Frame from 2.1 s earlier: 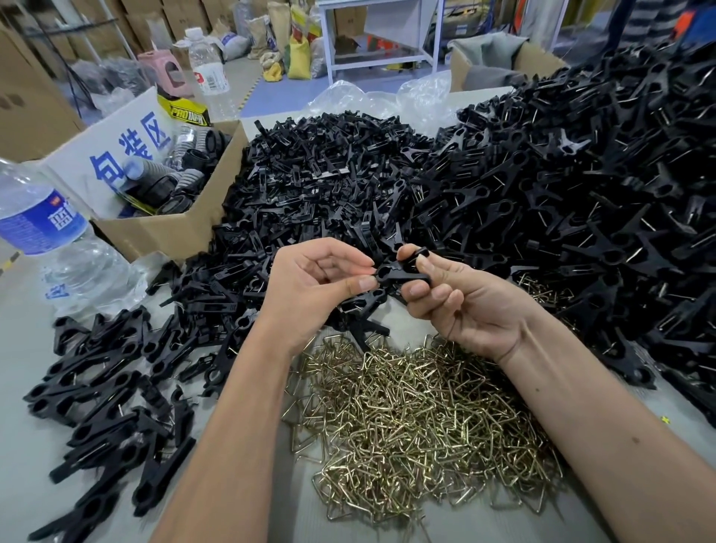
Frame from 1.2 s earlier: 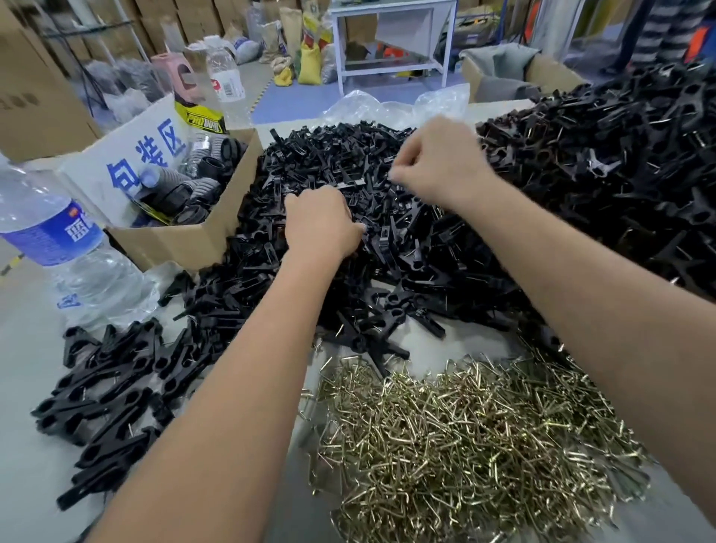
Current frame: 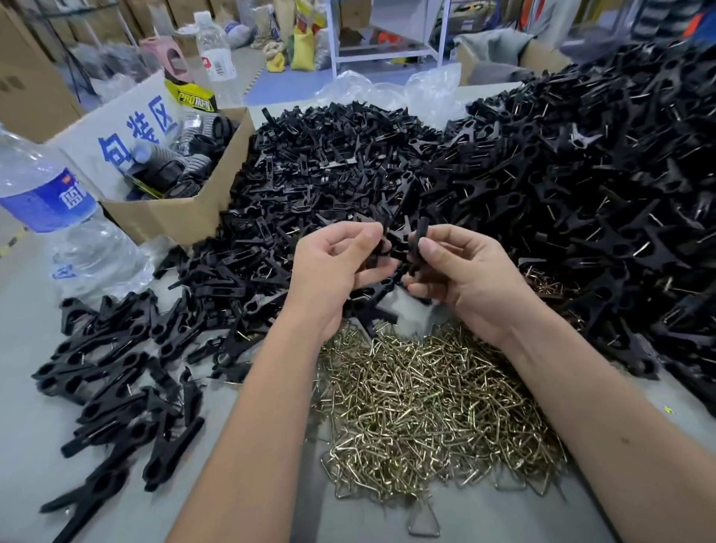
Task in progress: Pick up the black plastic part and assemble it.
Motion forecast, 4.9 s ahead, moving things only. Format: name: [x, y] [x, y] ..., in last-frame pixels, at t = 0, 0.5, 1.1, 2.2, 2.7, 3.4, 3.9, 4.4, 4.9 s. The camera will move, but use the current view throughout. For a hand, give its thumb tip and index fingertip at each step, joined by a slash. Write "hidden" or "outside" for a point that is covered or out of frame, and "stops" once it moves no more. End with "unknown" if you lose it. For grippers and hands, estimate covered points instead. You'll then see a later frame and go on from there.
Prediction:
black plastic clamp half: [378, 244] [394, 254] [400, 244] [398, 239] [365, 218] [348, 209] [349, 209] [398, 247] [404, 252]
black plastic clamp half: [417, 244] [410, 263] [412, 258] [409, 249] [372, 226] [355, 215] [357, 214] [402, 261] [407, 265]
brass triangular wire spring: hidden hidden hidden hidden hidden hidden [397, 287] [418, 251] [416, 255]
left hand: [378, 231]/[383, 234] [403, 243]/[399, 245] [386, 255]/[398, 238] [395, 269]/[390, 235] [366, 239]/[353, 214] [353, 228]/[338, 207] [352, 230]/[338, 206] [383, 273]/[383, 242] [392, 274]/[393, 245]
right hand: [420, 247]/[411, 244] [404, 271]/[404, 257] [412, 268]/[413, 256] [407, 268]/[412, 258] [377, 314]/[373, 305] [382, 304]/[382, 296] [392, 289]/[397, 284] [422, 246]/[426, 249] [418, 247]/[428, 252]

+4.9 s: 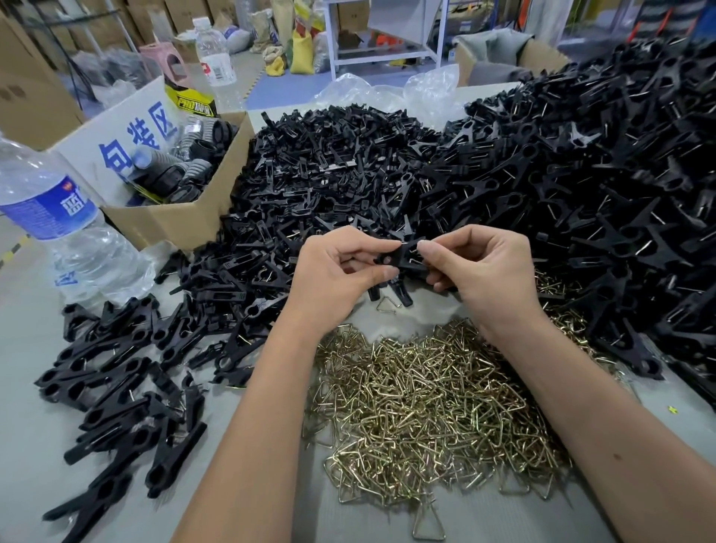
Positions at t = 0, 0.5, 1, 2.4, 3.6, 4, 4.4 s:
black plastic clamp half: [404, 253] [414, 246] [411, 254] [480, 106] hidden hidden hidden
black plastic clamp half: [407, 266] [416, 260] [413, 265] [482, 111] hidden hidden hidden
black plastic clamp half: hidden hidden hidden [326, 196] [313, 166] [340, 201] [387, 234]
black plastic clamp half: hidden hidden hidden hidden [349, 164] [382, 212] [410, 246]
left hand: [393, 276]/[393, 246] [408, 275]/[381, 239] [393, 277]/[384, 241] [325, 206]/[328, 193] [312, 167]/[311, 162] [352, 210]/[347, 200] [392, 242]/[385, 221]
right hand: [418, 248]/[428, 253] [437, 235]/[397, 236] [434, 253]/[401, 236] [452, 114]/[472, 89] [347, 169]/[342, 172] [379, 202]/[371, 195] [407, 261]/[406, 249]

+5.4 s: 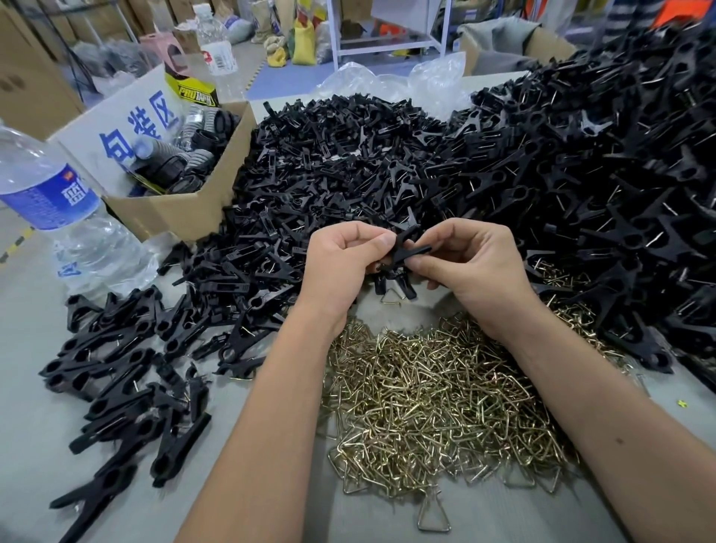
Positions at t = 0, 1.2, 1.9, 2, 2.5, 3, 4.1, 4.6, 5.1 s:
black plastic clamp half: [401, 241] [386, 218] [365, 209] [364, 206] [368, 214] [390, 239] [403, 245] [417, 243] [422, 238]
black plastic clamp half: [413, 253] [393, 227] [373, 216] [372, 214] [376, 221] [394, 250] [407, 257] [419, 255] [426, 250]
brass triangular wire spring: [392, 297] [392, 297] [392, 279] [392, 277] [393, 263] [415, 234] [414, 249] [427, 243] [431, 240]
left hand: [389, 242]/[395, 245] [391, 241]/[379, 213] [375, 226]/[356, 206] [373, 224]/[355, 206] [375, 234]/[358, 213] [386, 264]/[378, 235] [399, 270]/[395, 241] [412, 268]/[377, 238] [400, 253]/[377, 231]
right hand: [404, 266]/[414, 250] [395, 289]/[399, 279] [364, 319]/[369, 291] [358, 317]/[360, 286] [401, 268]/[394, 258] [419, 238]/[422, 228] [417, 242]/[423, 234] [443, 233]/[396, 233] [442, 228]/[410, 217]

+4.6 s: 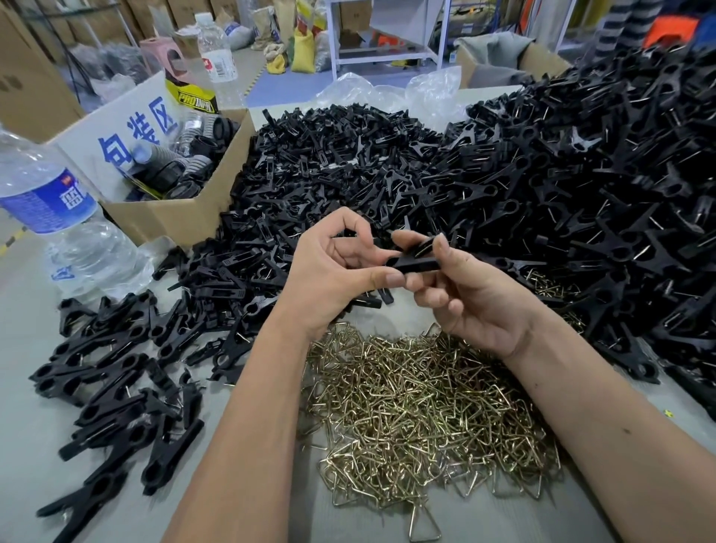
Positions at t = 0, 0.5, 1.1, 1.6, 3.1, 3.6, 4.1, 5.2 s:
black plastic clamp half: [412, 253] [416, 248] [418, 256] [429, 232] hidden hidden [441, 182] [441, 182]
black plastic clamp half: [414, 264] [421, 259] [422, 266] [429, 247] hidden hidden [443, 190] [443, 190]
brass triangular wire spring: [422, 253] [425, 250] [425, 257] [434, 238] hidden hidden hidden hidden
black plastic clamp half: hidden hidden hidden hidden [314, 162] [345, 199] [393, 246] [393, 255]
black plastic clamp half: hidden hidden hidden hidden hidden [381, 171] [404, 253] [411, 258]
left hand: [407, 277]/[373, 247] [395, 262]/[373, 240] [397, 270]/[384, 254] [404, 254]/[392, 242] [316, 164]/[309, 155] [340, 197]/[335, 183] [386, 263]/[385, 252] [401, 280]/[391, 253]
right hand: [438, 244]/[392, 242] [437, 239]/[406, 228] [434, 244]/[421, 244] [436, 229]/[410, 225] [357, 207]/[350, 202] [378, 171]/[370, 169] [402, 266]/[401, 244] [404, 263]/[416, 256]

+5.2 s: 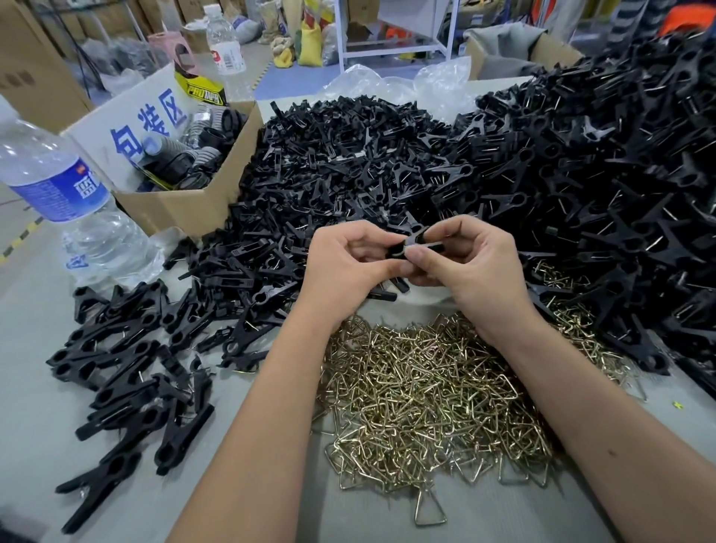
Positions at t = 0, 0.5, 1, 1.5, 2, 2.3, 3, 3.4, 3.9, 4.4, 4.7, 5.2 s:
black plastic clamp half: [401, 245] [384, 220] [374, 219] [372, 219] [376, 221] [378, 221] [384, 230] [398, 241] [405, 250] [415, 255] [420, 253] [426, 243]
black plastic clamp half: [418, 249] [390, 231] [381, 229] [378, 230] [382, 232] [385, 232] [389, 241] [403, 255] [408, 262] [416, 268] [421, 265] [430, 254]
brass triangular wire spring: hidden [403, 316] [405, 306] [416, 301] [423, 297] [423, 298] [426, 281] [420, 244] [419, 253] [425, 259] [430, 255] [436, 246]
left hand: [408, 271]/[399, 243] [385, 248]/[372, 219] [378, 246]/[362, 221] [378, 246]/[362, 221] [381, 249]/[367, 225] [382, 250]/[368, 226] [386, 259]/[375, 233] [396, 272]/[388, 242] [402, 279]/[395, 248] [412, 288]/[401, 249] [412, 283]/[380, 246] [415, 265]/[400, 235]
right hand: [412, 252]/[424, 246] [398, 305]/[404, 304] [397, 290]/[396, 286] [420, 306]/[413, 297] [427, 290]/[407, 282] [428, 294]/[421, 290] [430, 278]/[420, 274] [427, 241]/[431, 244] [421, 249]/[427, 253] [432, 251]/[395, 239] [444, 245]/[404, 240] [451, 237]/[421, 226]

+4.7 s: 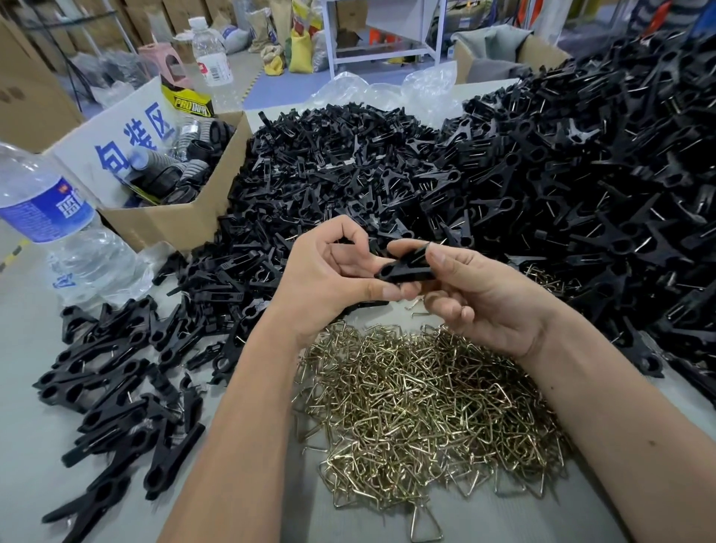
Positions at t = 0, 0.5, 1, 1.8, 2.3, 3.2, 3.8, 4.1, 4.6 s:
black plastic clamp half: [407, 263] [413, 252] [422, 259] hidden hidden hidden hidden hidden hidden
black plastic clamp half: [409, 274] [417, 264] [427, 269] hidden hidden hidden hidden hidden hidden
black plastic clamp half: hidden hidden hidden hidden hidden [319, 182] [307, 182] [302, 184] [318, 197]
left hand: [402, 293]/[368, 256] [403, 275]/[388, 244] [393, 275]/[386, 254] [360, 230]/[361, 218] [341, 226]/[332, 212] [329, 181]/[310, 184] [317, 182]/[299, 184] [302, 181]/[285, 183] [326, 185]/[317, 189]
right hand: [430, 255]/[391, 250] [438, 246]/[407, 235] [438, 256]/[425, 247] [379, 185]/[354, 185] [381, 198]/[373, 213] [372, 178]/[373, 170] [378, 199]/[372, 210] [332, 229]/[341, 207] [347, 203]/[342, 190]

